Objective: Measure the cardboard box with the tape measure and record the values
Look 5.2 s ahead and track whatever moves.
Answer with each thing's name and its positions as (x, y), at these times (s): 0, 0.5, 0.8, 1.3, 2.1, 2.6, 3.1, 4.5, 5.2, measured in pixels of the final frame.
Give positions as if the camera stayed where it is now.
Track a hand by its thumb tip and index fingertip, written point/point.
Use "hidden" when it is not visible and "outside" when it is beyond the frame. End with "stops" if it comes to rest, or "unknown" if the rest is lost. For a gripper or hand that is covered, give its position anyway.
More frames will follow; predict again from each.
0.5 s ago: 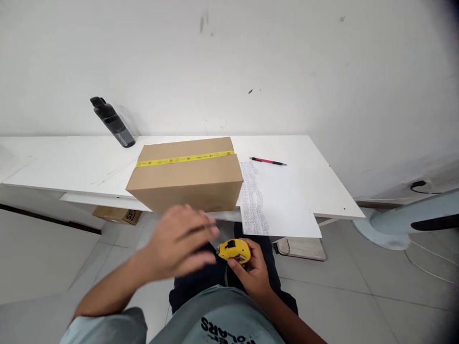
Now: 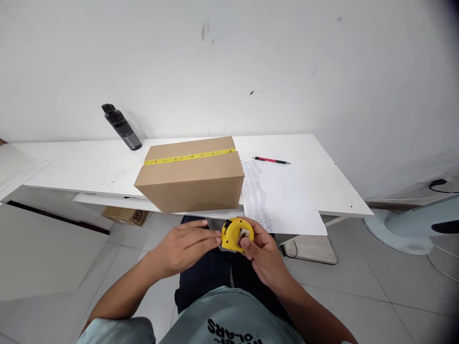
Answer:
cardboard box with yellow tape: (191, 174) (191, 174) (191, 174) (191, 174) (191, 174) (191, 174) (191, 174) (208, 158) (204, 157)
yellow tape measure: (236, 235) (306, 152) (266, 153) (256, 154) (259, 153) (260, 153) (281, 192) (340, 241) (237, 216)
left hand: (205, 245)/(220, 240) (115, 175)/(108, 175) (125, 181)/(125, 179) (135, 186)/(130, 176) (142, 191)/(140, 177) (142, 188)/(136, 183) (166, 225)/(158, 230) (192, 178)/(195, 164) (227, 233)/(223, 232)
right hand: (241, 237)/(238, 220) (304, 159)/(320, 139) (266, 160)/(277, 139) (259, 160)/(269, 140) (259, 159)/(268, 137) (260, 160)/(274, 131) (276, 204)/(308, 161) (352, 250)/(345, 224) (238, 225)/(243, 205)

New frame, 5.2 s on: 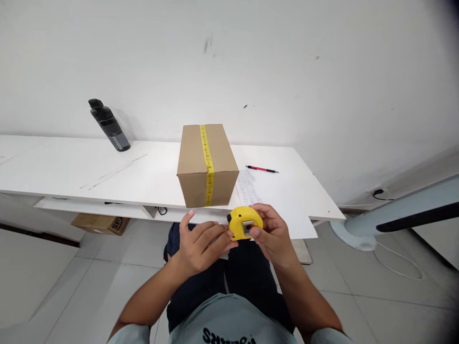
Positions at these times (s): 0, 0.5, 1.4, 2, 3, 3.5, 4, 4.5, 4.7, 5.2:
cardboard box with yellow tape: (207, 164) (207, 164) (207, 164) (207, 164) (209, 162) (182, 166) (187, 177) (189, 173) stops
yellow tape measure: (245, 223) (286, 196) (256, 161) (256, 161) (212, 235) (201, 216) (212, 228) (216, 230) (215, 231) (242, 205)
left hand: (234, 241)/(231, 239) (171, 198)/(169, 201) (178, 181)/(184, 171) (179, 180)/(182, 171) (201, 187)/(195, 165) (154, 198)/(148, 190) (169, 215)/(163, 210) (208, 258)/(213, 254) (205, 255)/(212, 253) (162, 222)/(168, 224)
right hand: (247, 232)/(248, 212) (299, 204)/(297, 185) (267, 163)/(267, 151) (266, 165)/(266, 153) (225, 225)/(223, 212) (210, 206)/(208, 187) (218, 221)/(220, 201) (225, 224)/(216, 213) (220, 237)/(215, 214) (238, 211)/(245, 190)

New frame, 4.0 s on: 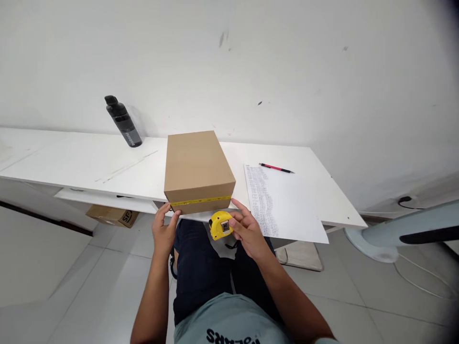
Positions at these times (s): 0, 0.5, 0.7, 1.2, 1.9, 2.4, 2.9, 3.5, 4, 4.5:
yellow tape measure: (221, 226) (226, 228) (226, 229) (256, 204) (252, 166) (251, 165) (251, 166) (250, 249) (255, 252) (262, 162)
left hand: (178, 210)/(172, 205) (217, 256)/(223, 252) (214, 253)/(222, 252) (173, 217)/(179, 219) (167, 195)/(164, 178) (168, 194)/(167, 178) (172, 192)/(170, 182) (233, 261)/(236, 262) (268, 274)/(261, 235) (274, 163)/(264, 159)
right hand: (228, 219)/(230, 200) (236, 223)/(226, 211) (231, 236)/(226, 212) (252, 210)/(259, 189) (251, 168)/(253, 153) (251, 168)/(253, 153) (251, 168)/(252, 153) (259, 244)/(253, 234) (268, 251)/(250, 246) (292, 164)/(290, 162)

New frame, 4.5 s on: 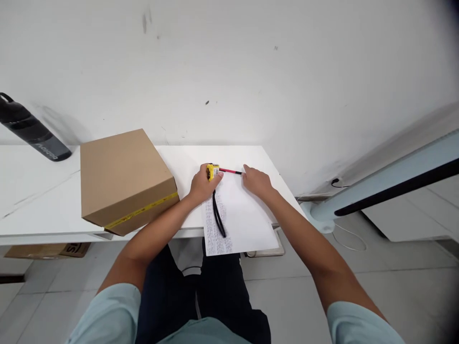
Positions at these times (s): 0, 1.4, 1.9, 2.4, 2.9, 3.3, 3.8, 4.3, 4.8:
left hand: (223, 172)/(214, 168) (208, 158)/(210, 167) (205, 156)/(210, 166) (205, 156)/(211, 167) (206, 156)/(212, 166) (205, 154)/(211, 169) (206, 155)/(211, 170) (212, 159)/(210, 171) (210, 159)/(210, 171)
right hand: (242, 169)/(242, 166) (220, 179)/(223, 182) (220, 179)/(224, 181) (221, 179)/(224, 182) (221, 179)/(224, 182) (222, 179)/(225, 182) (223, 179)/(226, 181) (224, 179)/(227, 181) (234, 173)/(232, 167)

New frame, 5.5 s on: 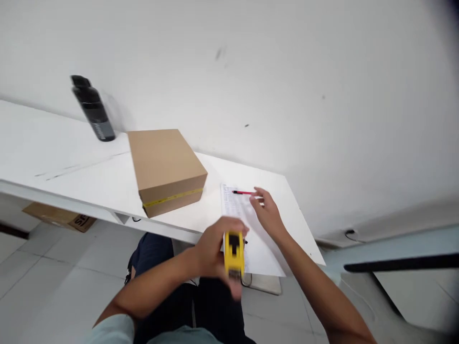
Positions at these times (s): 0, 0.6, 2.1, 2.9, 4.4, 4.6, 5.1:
cardboard box with yellow tape: (166, 172) (166, 172) (166, 172) (166, 172) (190, 193) (187, 195) (184, 194)
yellow tape measure: (234, 254) (198, 247) (209, 166) (218, 200) (225, 292) (223, 289) (199, 288)
red and black pen: (246, 193) (253, 201) stops
left hand: (240, 266)/(240, 222) (182, 260)/(188, 247) (149, 205)/(150, 189) (137, 222)/(147, 218) (146, 217)/(156, 217) (129, 209)/(138, 210) (183, 299)/(188, 289)
right hand: (251, 195)/(249, 189) (193, 255)/(198, 241) (216, 167)/(220, 153) (220, 205)/(232, 175) (233, 285)/(217, 274) (231, 282)/(217, 272) (202, 293)/(200, 260)

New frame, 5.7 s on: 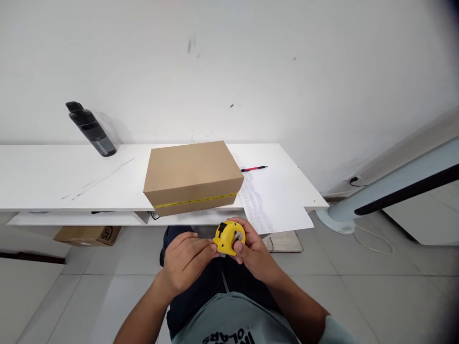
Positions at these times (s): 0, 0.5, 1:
yellow tape measure: (229, 238) (273, 173) (256, 164)
left hand: (213, 254)/(216, 249) (123, 199)/(118, 188) (144, 201)/(145, 188)
right hand: (233, 243)/(227, 222) (279, 174)/(279, 163) (260, 169)/(261, 155)

